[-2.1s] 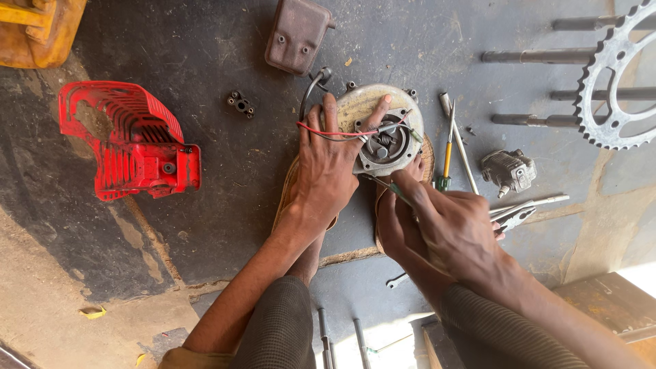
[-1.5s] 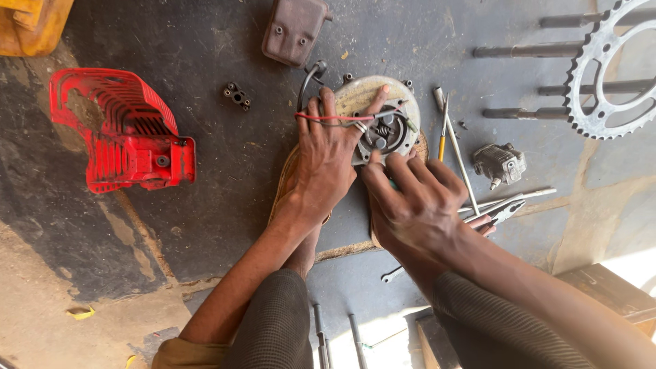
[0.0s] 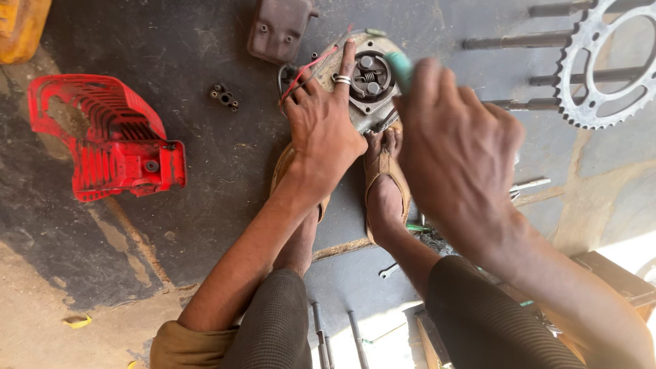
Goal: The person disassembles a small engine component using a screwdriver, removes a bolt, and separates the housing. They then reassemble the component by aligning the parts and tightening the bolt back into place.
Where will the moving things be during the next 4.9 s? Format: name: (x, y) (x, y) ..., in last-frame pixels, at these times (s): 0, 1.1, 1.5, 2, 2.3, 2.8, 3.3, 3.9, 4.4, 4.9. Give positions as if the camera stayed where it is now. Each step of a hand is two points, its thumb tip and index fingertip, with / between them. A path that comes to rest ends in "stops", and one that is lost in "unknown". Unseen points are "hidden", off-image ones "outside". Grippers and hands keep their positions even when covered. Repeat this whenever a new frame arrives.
small engine crankcase with wires: (357, 80) (358, 81) (360, 79) (360, 84) (366, 89) (373, 79) (366, 83) (390, 69) (375, 86) (386, 87)
teal T-handle driver: (401, 72) (405, 93) (390, 100) (386, 104) (492, 110) (535, 151) (527, 131) (517, 138) (495, 159) (481, 176)
left hand: (369, 138)/(347, 41) (360, 125)/(354, 31) (371, 123)/(351, 33) (340, 136)/(338, 69) (350, 137)/(358, 60) (363, 123)/(378, 72) (332, 134)/(351, 85) (366, 89)/(351, 48) (330, 95)/(321, 73) (360, 94)/(352, 67)
right hand: (408, 105)/(426, 93) (414, 102)/(414, 83) (407, 111)/(384, 90) (404, 84)/(388, 88) (469, 87)/(498, 106) (497, 147)/(519, 149) (498, 132)/(506, 126) (492, 134)/(496, 127) (477, 155)/(480, 151) (463, 175)/(468, 171)

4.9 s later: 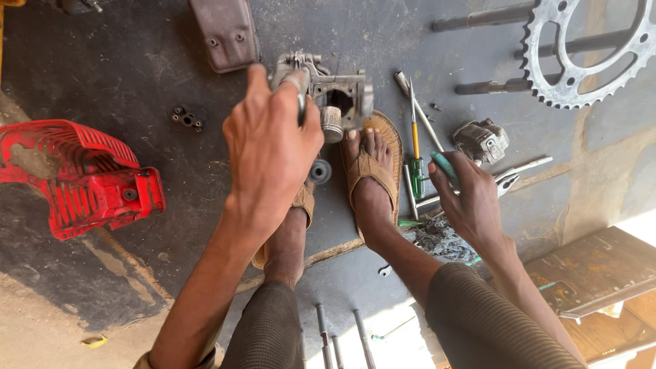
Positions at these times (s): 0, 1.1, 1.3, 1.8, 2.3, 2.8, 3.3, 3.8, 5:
small engine crankcase with wires: (320, 96) (338, 97) (314, 87) (314, 87) (314, 87) (309, 88) (371, 39) (307, 66) (325, 83)
teal T-handle driver: (445, 168) (416, 186) stops
finned cylinder with spark plug: (481, 141) (477, 146) (481, 151) (437, 181) (435, 155) (431, 117) (433, 78) (365, 123) (336, 106)
left hand: (303, 104)/(291, 78) (354, 100)/(344, 67) (368, 121)/(367, 98) (415, 207)/(438, 130) (383, 163)/(405, 76) (347, 98)/(372, 79) (363, 105)/(400, 77) (342, 113)/(358, 75) (331, 121)/(342, 72)
right hand: (430, 168)/(437, 164) (478, 168)/(469, 133) (478, 173)/(479, 133) (457, 205)/(451, 150) (453, 186)/(426, 150) (447, 147)/(431, 101) (430, 140)/(386, 100) (380, 157)/(379, 110) (370, 140)/(384, 99)

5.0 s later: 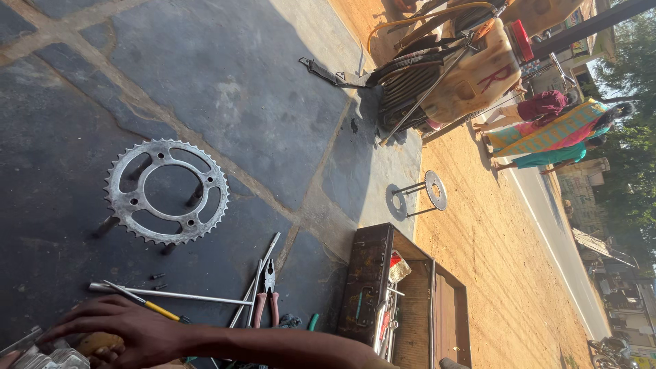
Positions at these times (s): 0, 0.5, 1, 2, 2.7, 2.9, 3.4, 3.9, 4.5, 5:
small engine crankcase with wires: (20, 354) (12, 354) (1, 355) outside outside outside outside outside outside outside
finned cylinder with spark plug: (53, 360) (56, 363) outside (72, 327) (71, 338) (54, 350) (32, 356) (62, 342) (51, 352) (51, 346)
right hand: outside/(67, 335) outside/(43, 359) outside/(55, 358) (71, 351)/(58, 314) (75, 357)/(60, 336) (82, 346)/(53, 319) outside outside outside outside

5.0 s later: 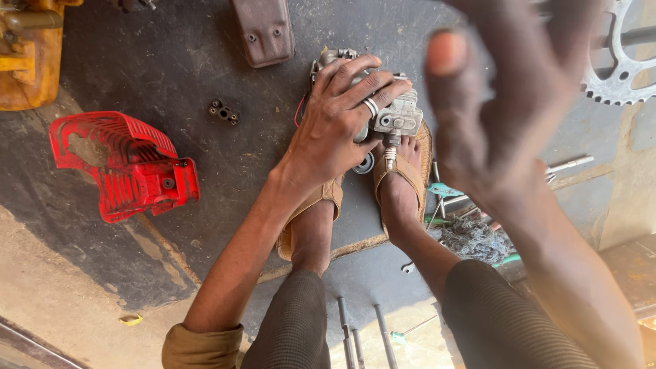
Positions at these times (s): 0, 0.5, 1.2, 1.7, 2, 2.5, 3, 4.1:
small engine crankcase with wires: (342, 98) (344, 99) (343, 97) (344, 96) (340, 94) (353, 98) (356, 103) (366, 95)
finned cylinder with spark plug: (396, 113) hidden hidden (392, 108) (394, 111) (399, 117) (399, 126) (401, 115)
left hand: (381, 142)/(405, 88) (383, 141)/(387, 98) (377, 137)/(382, 93) (375, 140)/(387, 82) (374, 145)/(380, 93) (377, 147)/(405, 87) (377, 158)/(409, 95) (369, 151)/(410, 91)
right hand: (430, 59)/(428, 11) (354, 70)/(354, 26) unknown

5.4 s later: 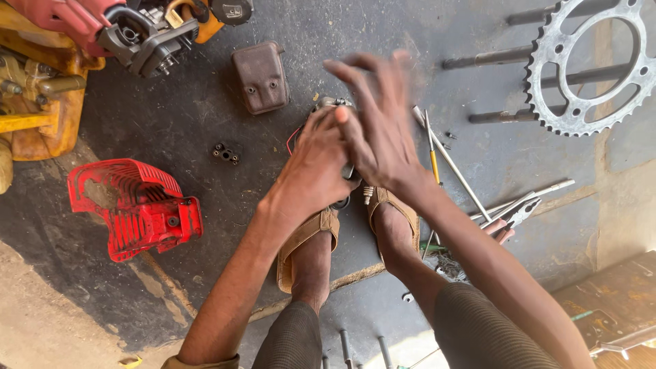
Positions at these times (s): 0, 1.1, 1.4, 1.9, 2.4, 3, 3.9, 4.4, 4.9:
small dark bolt: (450, 135) (457, 140) (464, 148) hidden hidden hidden hidden hidden hidden
small dark bolt: (447, 147) (463, 149) (469, 155) hidden hidden hidden hidden hidden hidden
left hand: (362, 177)/(373, 136) (355, 189)/(383, 128) (360, 189)/(382, 126) (360, 178)/(384, 130) (362, 176)/(380, 127) (361, 176)/(380, 128) (356, 182)/(382, 136) (348, 188)/(379, 144) (352, 193)/(380, 147)
right hand: (350, 98)/(341, 50) (446, 146)/(448, 132) (457, 152)/(459, 140) (393, 183)/(394, 172) (381, 171)/(387, 165) (380, 183)/(382, 168) (384, 172)/(386, 162) (395, 179)/(396, 168) (390, 161)/(388, 147)

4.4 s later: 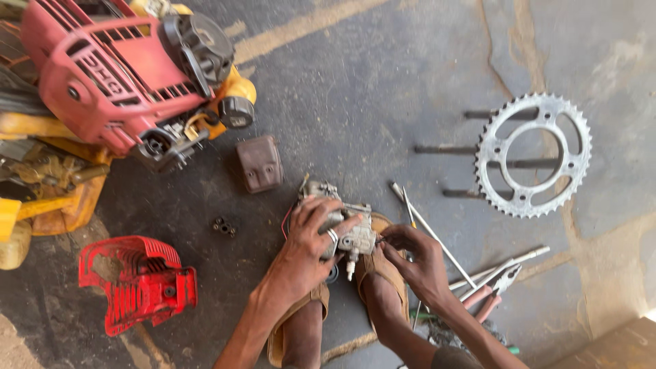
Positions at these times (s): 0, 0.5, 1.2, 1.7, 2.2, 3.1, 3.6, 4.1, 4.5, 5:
small engine crankcase with wires: (320, 213) (327, 215) (326, 217) (326, 219) (328, 221) (339, 228) (340, 227) (335, 223) (335, 221) (338, 218)
teal T-handle driver: (429, 280) (429, 280) (429, 280) (429, 280) (419, 290) (437, 245) (430, 248) (439, 256) (433, 257) (408, 237)
finned cylinder with spark plug: (356, 231) (358, 231) (358, 232) (358, 234) (361, 233) (371, 256) (372, 256) (367, 254) (368, 250) (370, 245)
left hand: (338, 256)/(363, 218) (342, 261)/(364, 220) (343, 260)/(363, 220) (343, 260)/(364, 220) (343, 278)/(369, 215) (388, 248)/(398, 229) (376, 246)/(392, 230) (367, 242)/(384, 232) (371, 243)/(381, 232) (371, 236)/(379, 227)
right hand: (382, 247)/(383, 236) (376, 230)/(375, 217) (373, 223)/(370, 218) (372, 224)/(374, 217) (422, 301)/(421, 267) (407, 255)/(414, 229) (403, 263)/(404, 229) (400, 271)/(389, 234) (418, 271)/(411, 233) (402, 264)/(410, 244)

